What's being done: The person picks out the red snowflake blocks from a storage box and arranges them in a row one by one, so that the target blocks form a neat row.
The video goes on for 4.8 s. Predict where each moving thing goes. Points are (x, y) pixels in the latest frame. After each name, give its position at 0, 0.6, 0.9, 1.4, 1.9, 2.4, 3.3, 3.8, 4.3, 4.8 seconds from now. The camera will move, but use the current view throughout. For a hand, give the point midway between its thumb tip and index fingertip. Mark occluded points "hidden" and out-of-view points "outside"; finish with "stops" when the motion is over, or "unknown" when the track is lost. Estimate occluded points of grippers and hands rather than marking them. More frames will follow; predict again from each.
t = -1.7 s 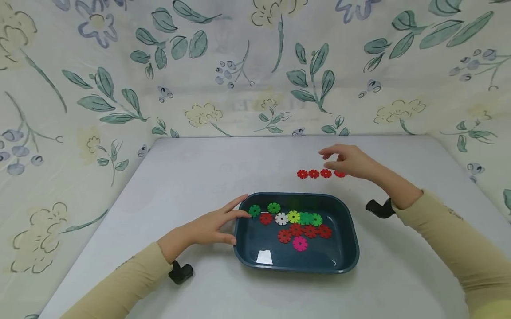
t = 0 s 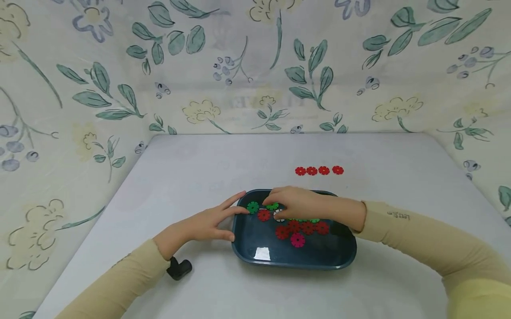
red snowflake block: (263, 215) (264, 216) (264, 219) (267, 221) (270, 219) (274, 183) (288, 153) (291, 164) (289, 169) (289, 171)
right hand: (264, 214) (257, 219) (256, 222) (258, 228) (261, 222) (266, 186) (280, 154) (283, 164) (283, 170) (283, 164)

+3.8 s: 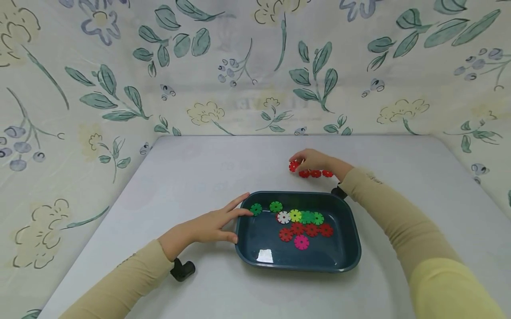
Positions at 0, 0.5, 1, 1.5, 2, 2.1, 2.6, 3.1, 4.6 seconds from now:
right hand: (287, 166) (287, 172) (287, 166) (287, 156) (286, 175) (285, 183) (279, 218) (275, 229) (277, 241)

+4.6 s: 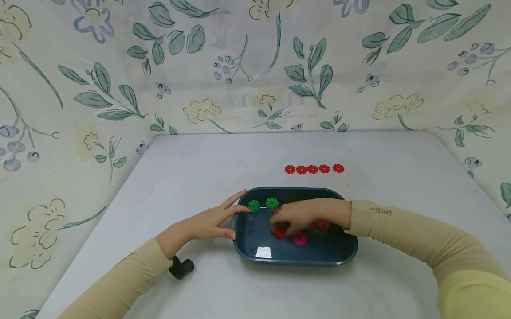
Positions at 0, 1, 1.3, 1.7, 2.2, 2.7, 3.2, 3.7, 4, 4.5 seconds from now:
red snowflake block: (279, 232) (270, 212) (272, 190) (274, 161) (274, 148) (274, 155) (276, 166) stops
right hand: (274, 237) (264, 213) (264, 190) (266, 164) (266, 150) (268, 156) (270, 166) (272, 170) (273, 170) (275, 159)

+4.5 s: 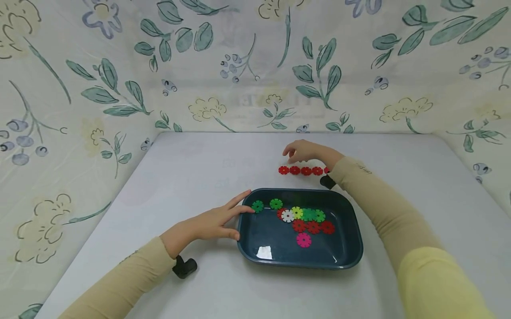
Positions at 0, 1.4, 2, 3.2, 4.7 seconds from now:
right hand: (280, 160) (278, 212) (274, 221) (276, 227) (269, 227)

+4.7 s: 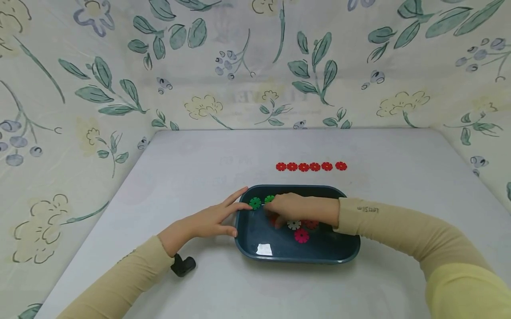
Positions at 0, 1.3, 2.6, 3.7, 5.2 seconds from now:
red snowflake block: (273, 219) (265, 218) (267, 144) (270, 165) (271, 167)
right hand: (266, 224) (257, 220) (261, 145) (263, 164) (335, 211)

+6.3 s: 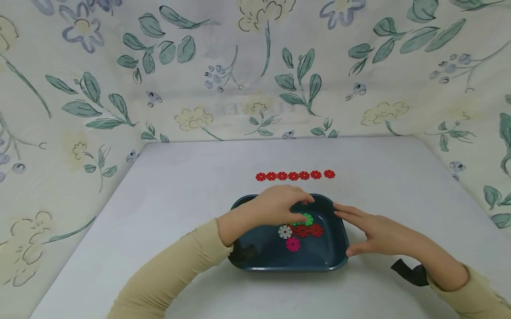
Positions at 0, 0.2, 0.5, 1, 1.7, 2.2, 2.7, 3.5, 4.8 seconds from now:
red snowflake block: (316, 231) (316, 231) (316, 231) (319, 232) (316, 224) (314, 205) (275, 160) (243, 164) (246, 177)
left hand: (304, 214) (315, 223) (317, 230) (316, 233) (313, 232) (314, 208) (275, 162) (242, 165) (242, 177)

